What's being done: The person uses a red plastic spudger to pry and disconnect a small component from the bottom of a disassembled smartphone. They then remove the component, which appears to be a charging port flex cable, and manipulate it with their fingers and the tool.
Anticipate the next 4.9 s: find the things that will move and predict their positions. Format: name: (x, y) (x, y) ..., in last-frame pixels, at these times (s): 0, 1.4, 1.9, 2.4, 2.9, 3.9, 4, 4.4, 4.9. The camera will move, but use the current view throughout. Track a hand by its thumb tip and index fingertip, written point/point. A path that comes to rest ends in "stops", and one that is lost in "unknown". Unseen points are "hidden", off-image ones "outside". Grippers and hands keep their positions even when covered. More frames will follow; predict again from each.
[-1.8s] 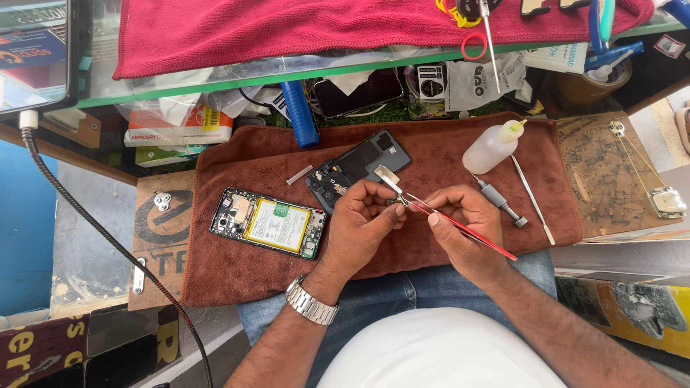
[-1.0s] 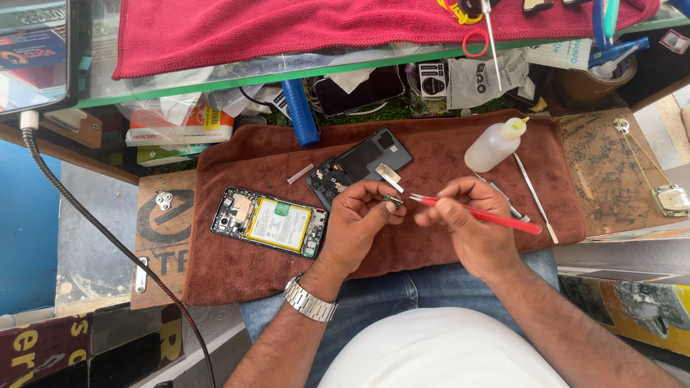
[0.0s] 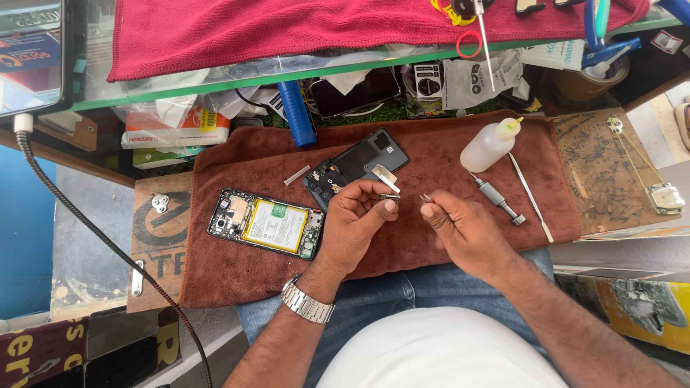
small charging port circuit board: (389, 196) (398, 200) (403, 201) stops
left hand: (392, 202)/(392, 193) (401, 206)/(402, 198) (406, 207)/(407, 201) (407, 208)/(405, 199) (407, 207)/(404, 197) (409, 206)/(411, 194) stops
right hand: (425, 211)/(425, 225) (423, 206)/(421, 197) (424, 203)/(423, 199) (425, 203)/(424, 193) (426, 205)/(425, 197) (428, 203)/(426, 197) (428, 202)/(426, 197) stops

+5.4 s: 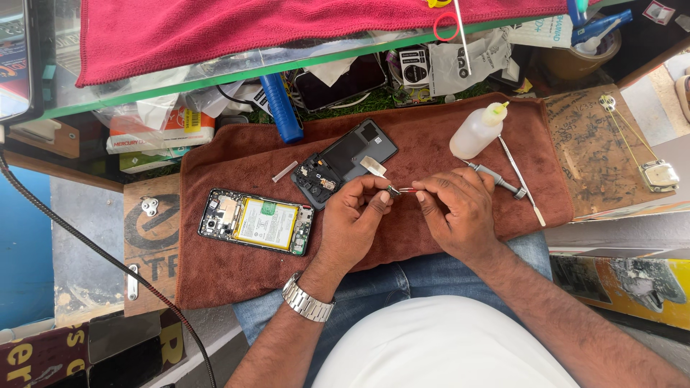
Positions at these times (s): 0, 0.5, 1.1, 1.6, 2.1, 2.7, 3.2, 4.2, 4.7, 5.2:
red tweezers: (411, 190) (405, 193) (406, 194) (410, 194) (415, 192) (416, 193) (413, 200) (401, 204) stops
right hand: (415, 196)/(416, 186) (412, 198)/(413, 189) (412, 197)/(412, 188) (415, 195)/(416, 190) (421, 191)/(419, 191) (415, 198)/(416, 185) (417, 212)/(413, 211) (399, 214)/(394, 211) stops

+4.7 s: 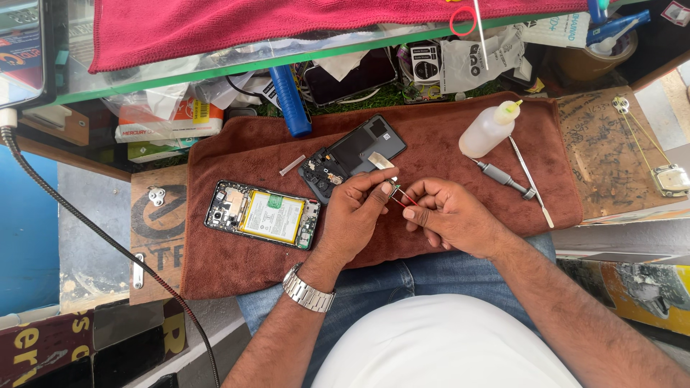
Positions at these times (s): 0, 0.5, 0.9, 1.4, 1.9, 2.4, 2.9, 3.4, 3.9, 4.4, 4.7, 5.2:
right hand: (408, 209)/(404, 207) (409, 210)/(405, 208) (410, 210)/(400, 204) (411, 210)/(402, 206) (410, 210)/(404, 207) (410, 211)/(404, 207) (409, 212)/(402, 198) (408, 205)/(407, 186) (417, 202)/(412, 183) (415, 199)/(414, 186) (419, 197)/(419, 182) (414, 202)/(419, 189)

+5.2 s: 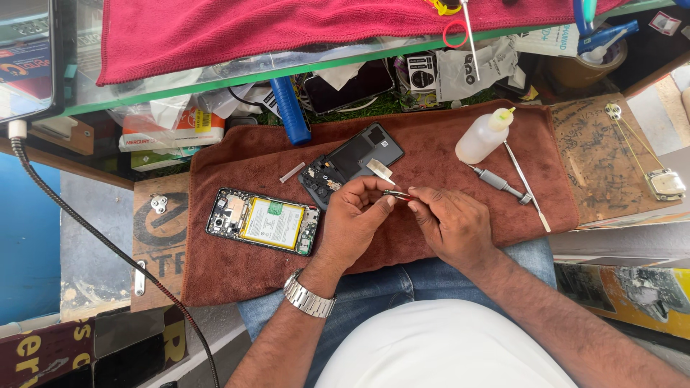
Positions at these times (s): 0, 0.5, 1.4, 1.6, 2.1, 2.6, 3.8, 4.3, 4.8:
red tweezers: (403, 196) (402, 197) (402, 197) (402, 198) (402, 197) (407, 199) (423, 178) (401, 191) (401, 192)
right hand: (409, 205)/(413, 193) (406, 206)/(411, 197) (407, 206)/(411, 197) (406, 203)/(412, 197) (408, 204)/(410, 196) (409, 201)/(416, 198) (427, 186)/(431, 176) (409, 196)/(408, 186) (408, 197)/(408, 186)

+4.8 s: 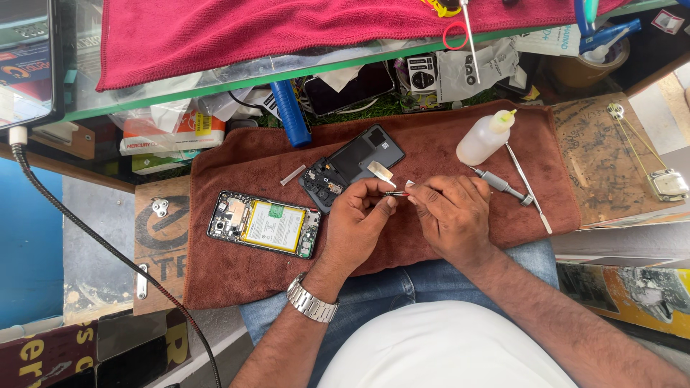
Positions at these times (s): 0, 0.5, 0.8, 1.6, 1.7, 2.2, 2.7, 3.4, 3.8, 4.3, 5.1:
red tweezers: (402, 194) (402, 195) (404, 195) (406, 192) (406, 193) (406, 192) (405, 194) (411, 190) (414, 186) (407, 189) (423, 201)
left hand: (394, 199)/(392, 191) (393, 200)/(393, 191) (395, 201)/(394, 193) (395, 199)/(395, 190) (396, 199)/(396, 190) (395, 199)/(395, 191) (396, 201)/(394, 193) (399, 202)/(394, 191) (387, 195)/(392, 181) (384, 195)/(389, 176) (394, 200)/(391, 183)

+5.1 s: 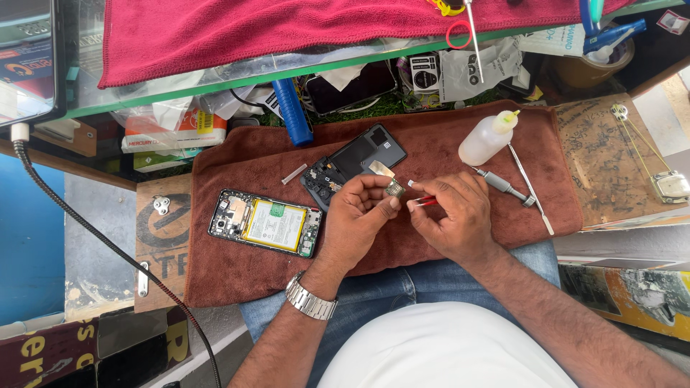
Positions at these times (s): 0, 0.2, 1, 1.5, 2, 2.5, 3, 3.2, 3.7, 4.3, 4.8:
left hand: (395, 199)/(392, 182) (401, 207)/(400, 180) (402, 208)/(398, 190) (402, 208)/(400, 190) (402, 209)/(399, 191) (400, 208)/(398, 192) (401, 209)/(399, 192) (401, 209)/(400, 195) (395, 201)/(393, 179) (400, 205)/(393, 189) (400, 206)/(392, 190)
right hand: (409, 205)/(416, 189) (409, 201)/(416, 191) (421, 202)/(423, 193) (409, 206)/(414, 198) (412, 202)/(413, 198) (413, 203)/(413, 196) (413, 200)/(413, 197) (412, 202)/(412, 200) (422, 195)/(424, 180) (413, 204)/(413, 192) (412, 203)/(413, 193)

